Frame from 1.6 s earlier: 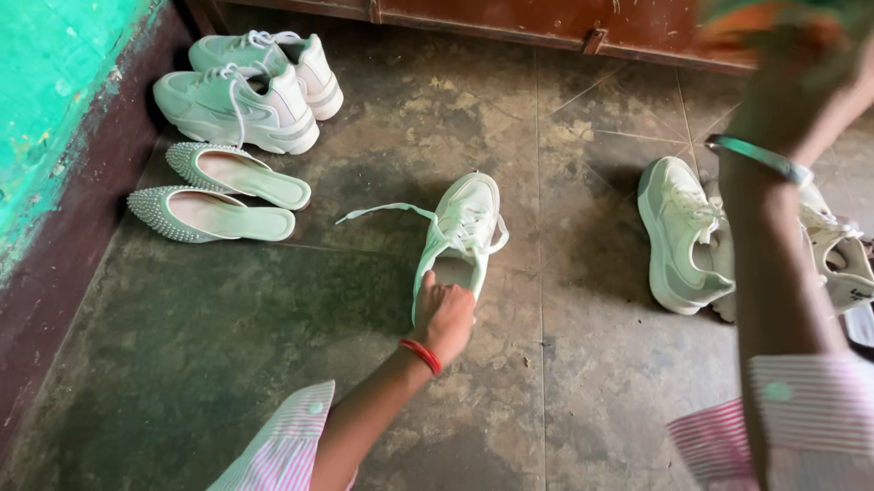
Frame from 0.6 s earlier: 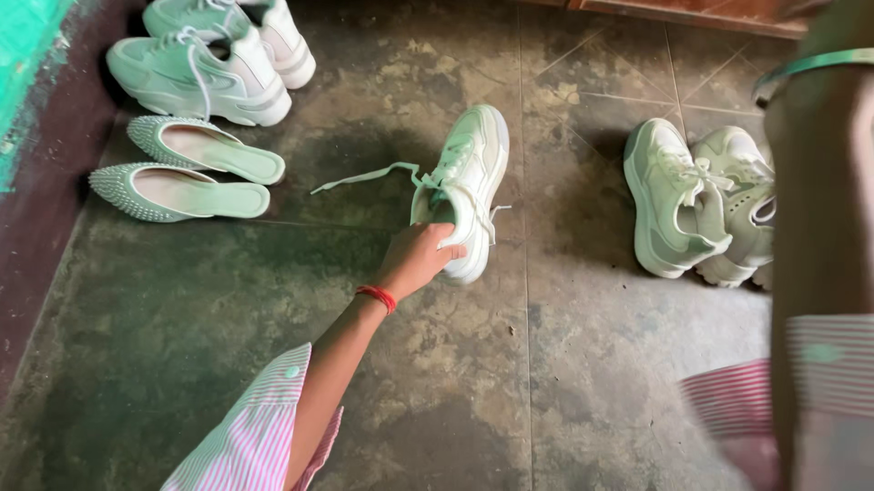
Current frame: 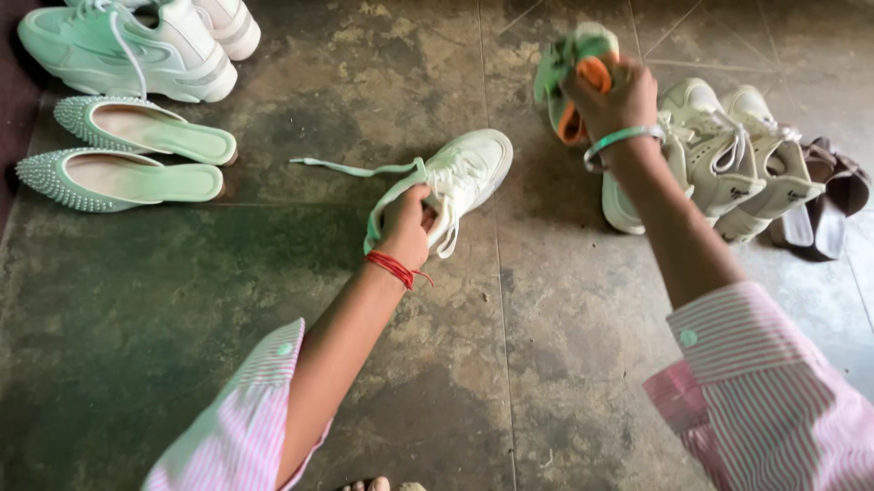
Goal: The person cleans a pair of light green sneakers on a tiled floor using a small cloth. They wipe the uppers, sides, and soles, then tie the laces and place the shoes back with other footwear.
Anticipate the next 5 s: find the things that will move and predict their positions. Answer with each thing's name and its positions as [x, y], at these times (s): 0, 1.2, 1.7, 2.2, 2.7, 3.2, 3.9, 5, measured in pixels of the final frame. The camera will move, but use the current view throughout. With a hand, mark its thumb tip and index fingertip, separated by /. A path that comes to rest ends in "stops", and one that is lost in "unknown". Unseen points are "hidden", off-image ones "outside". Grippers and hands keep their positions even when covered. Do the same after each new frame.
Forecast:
pale green-white lace-up sneaker: [444, 188] [449, 182] [447, 192] [443, 192] [444, 193] [460, 192] [472, 213] [469, 223]
small green and orange cloth: [576, 79] [474, 178] [506, 148] [511, 151] [494, 150] [411, 192] [379, 233] [533, 156]
left hand: [425, 187]/[429, 184] [446, 194]/[450, 193] [443, 196]/[453, 186] [430, 174]/[444, 176] [425, 183]/[444, 183] [451, 216]/[452, 222] [477, 234]/[474, 246] [484, 226]/[492, 241]
right hand: [568, 78]/[584, 73] [467, 192]/[473, 173] [501, 155]/[512, 128] [508, 153]/[509, 136] [488, 152]/[485, 144] [411, 205]/[406, 191] [391, 231]/[374, 223] [552, 173]/[533, 151]

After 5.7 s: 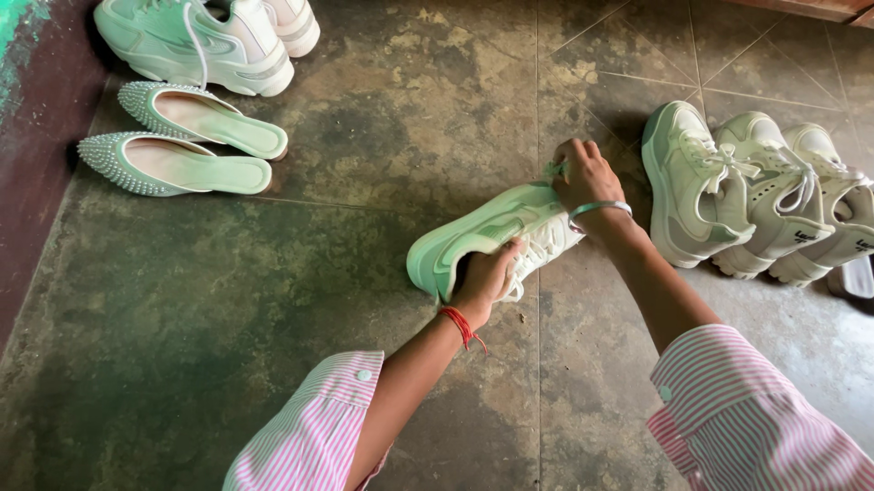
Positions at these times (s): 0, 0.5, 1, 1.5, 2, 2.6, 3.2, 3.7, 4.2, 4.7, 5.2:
pale green-white lace-up sneaker: [500, 237] [496, 236] [507, 237] [501, 236] [500, 240] [505, 232] [501, 241] [502, 235] [499, 238] [480, 241] [494, 241]
small green and orange cloth: [556, 170] [506, 188] [466, 206] [554, 179] [520, 186] [449, 210] [510, 186] [564, 181] [559, 187] [479, 199] [505, 193]
left hand: [516, 242]/[519, 258] [514, 242]/[508, 265] [512, 250]/[514, 267] [520, 239]/[509, 262] [517, 241]/[510, 267] [512, 244]/[502, 268] [514, 241]/[507, 266] [517, 235]/[513, 255] [514, 244]/[510, 245] [488, 237]/[481, 237] [503, 234]/[501, 233]
right hand: [552, 176]/[555, 161] [508, 187]/[495, 184] [465, 209]/[451, 203] [556, 189]/[554, 172] [525, 186]/[515, 184] [457, 216]/[450, 208] [511, 196]/[513, 197] [565, 189]/[565, 167] [552, 191]/[566, 176] [484, 222]/[466, 189] [511, 201]/[511, 194]

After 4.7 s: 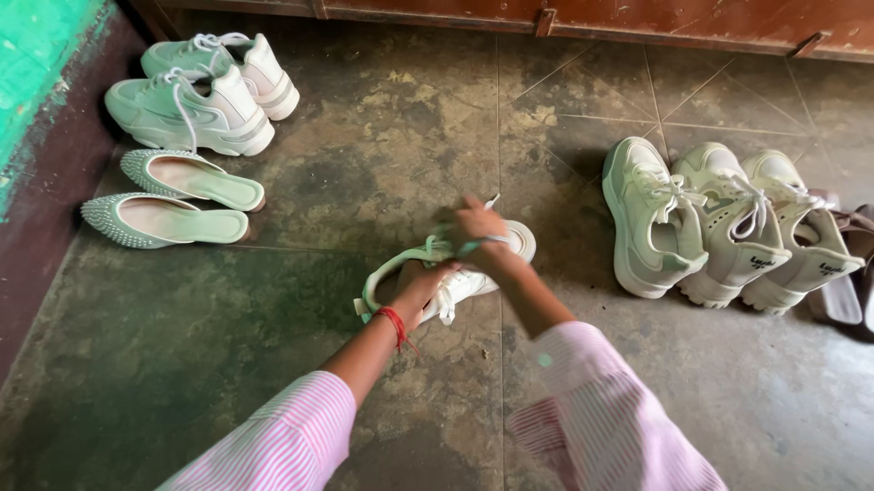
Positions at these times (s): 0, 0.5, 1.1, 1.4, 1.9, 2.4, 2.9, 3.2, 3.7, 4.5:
pale green-white lace-up sneaker: [451, 270] [462, 269] [461, 260] [465, 262] [468, 263] [468, 263] [467, 263] [466, 263] [467, 260] [478, 263]
small green and orange cloth: [448, 230] [474, 224] [523, 212] [506, 249] [510, 245] [535, 225] [522, 240] [535, 231] [536, 227] [482, 176]
left hand: [457, 266]/[454, 266] [468, 262]/[470, 261] [475, 251]/[477, 255] [473, 251]/[478, 253] [475, 249]/[480, 253] [474, 249]/[479, 255] [474, 248]/[478, 257] [472, 246]/[477, 255] [482, 295]/[464, 283] [469, 258]/[471, 275]
right hand: [454, 252]/[436, 222] [478, 231]/[480, 225] [520, 214]/[528, 198] [498, 253]/[510, 235] [505, 249]/[512, 233] [521, 230]/[536, 215] [518, 246]/[528, 231] [528, 237]/[535, 221] [530, 229]/[536, 215] [485, 169]/[492, 155]

